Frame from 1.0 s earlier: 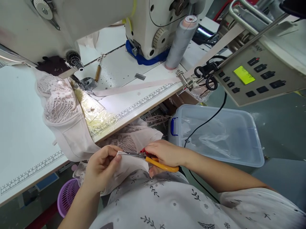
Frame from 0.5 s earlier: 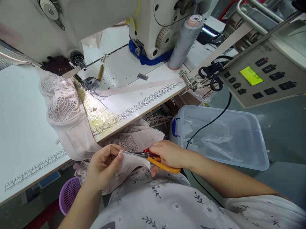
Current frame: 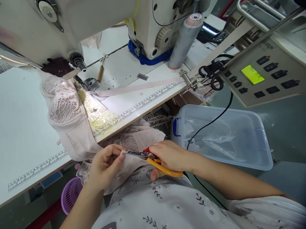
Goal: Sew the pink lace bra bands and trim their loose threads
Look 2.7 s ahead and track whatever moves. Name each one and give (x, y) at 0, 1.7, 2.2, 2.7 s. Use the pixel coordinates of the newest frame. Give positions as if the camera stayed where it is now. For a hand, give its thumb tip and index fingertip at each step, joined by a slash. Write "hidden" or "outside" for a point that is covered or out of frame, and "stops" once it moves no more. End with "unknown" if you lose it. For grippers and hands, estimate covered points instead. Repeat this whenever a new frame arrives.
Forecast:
orange and red handled scissors: (153, 160) (141, 155) (197, 124) (141, 141)
pink lace bra: (127, 160) (47, 227) (126, 157) (122, 163)
right hand: (155, 163)/(154, 159) (122, 177)/(132, 166) (185, 126)/(202, 128) (137, 140)/(139, 138)

